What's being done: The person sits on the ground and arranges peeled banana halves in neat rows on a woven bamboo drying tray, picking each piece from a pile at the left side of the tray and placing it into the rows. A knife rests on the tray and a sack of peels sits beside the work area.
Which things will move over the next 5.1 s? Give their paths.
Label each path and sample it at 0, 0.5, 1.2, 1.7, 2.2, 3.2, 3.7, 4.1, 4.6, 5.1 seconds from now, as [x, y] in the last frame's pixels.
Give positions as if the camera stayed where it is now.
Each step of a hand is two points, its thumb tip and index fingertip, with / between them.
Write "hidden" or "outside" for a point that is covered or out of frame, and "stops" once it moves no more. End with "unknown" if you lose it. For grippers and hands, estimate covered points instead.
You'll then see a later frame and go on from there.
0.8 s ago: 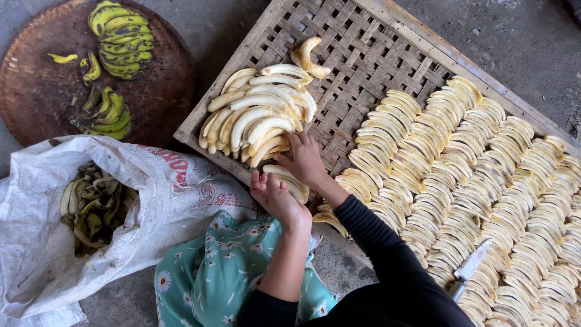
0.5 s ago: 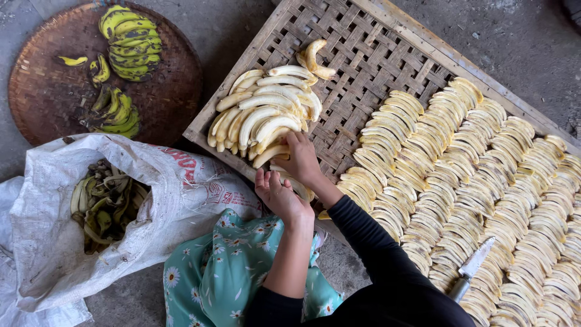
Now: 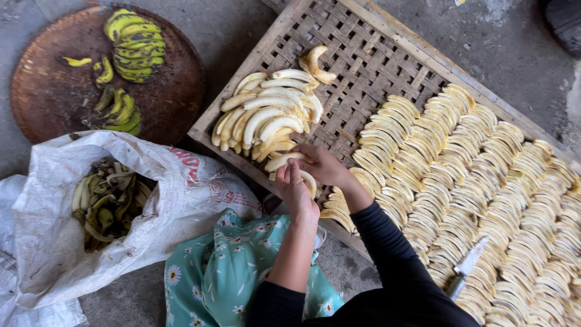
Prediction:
peeled banana slice: [287, 160] [328, 141] [399, 103] [405, 100] stops
peeled banana slice: hidden [316, 176] [340, 166] [398, 88] [412, 95] stops
peeled banana slice: hidden hidden hidden hidden hidden hidden [318, 169] [353, 131] [419, 93] [412, 91]
peeled banana slice: hidden hidden hidden hidden hidden hidden [295, 169] [333, 175] [329, 173] [333, 169]
left hand: [289, 162]/[285, 163] [306, 170]/[307, 169] [328, 177]/[322, 165] [319, 170]/[306, 161] [326, 171]/[318, 163] [254, 168]/[245, 164] [320, 167]/[324, 166] [325, 174]/[321, 169] [324, 178]/[317, 172] [328, 178]/[320, 174]
right hand: [291, 164]/[290, 155] [343, 133]/[337, 130] [393, 100]/[385, 85] [402, 81]/[402, 78] [387, 100]/[393, 90] [269, 152]/[276, 142] [328, 173]/[329, 164] [361, 136]/[353, 125] [408, 98]/[421, 93] [414, 76]/[414, 78]

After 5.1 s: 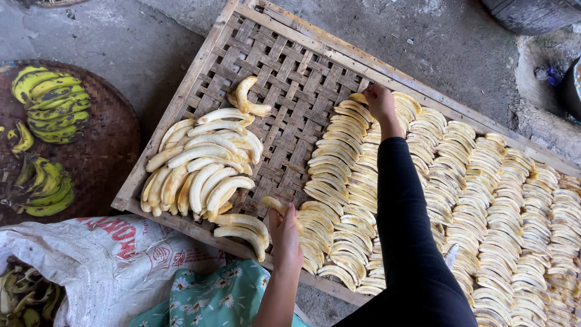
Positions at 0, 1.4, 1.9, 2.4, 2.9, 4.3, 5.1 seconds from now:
peeled banana slice: [281, 209] [283, 200] [341, 99] [356, 91] stops
whole peeled banana: [226, 187] [226, 187] [226, 187] [226, 187] [221, 187] [244, 164] [244, 164]
peeled banana slice: hidden hidden hidden hidden hidden [210, 230] [276, 167]
small bunch of banana slices: hidden hidden hidden hidden hidden [232, 199] [276, 208]
left hand: [290, 204]/[283, 199] [289, 207]/[290, 200] [286, 211]/[274, 189] [293, 210]/[278, 186] [282, 206]/[266, 183] [199, 227]/[199, 223] [269, 192]/[266, 192]
right hand: [359, 82]/[360, 83] [296, 199]/[297, 193] [347, 95]/[347, 96] [366, 88]/[365, 82] [235, 207]/[213, 207] [249, 201]/[238, 185] [293, 162]/[285, 160]

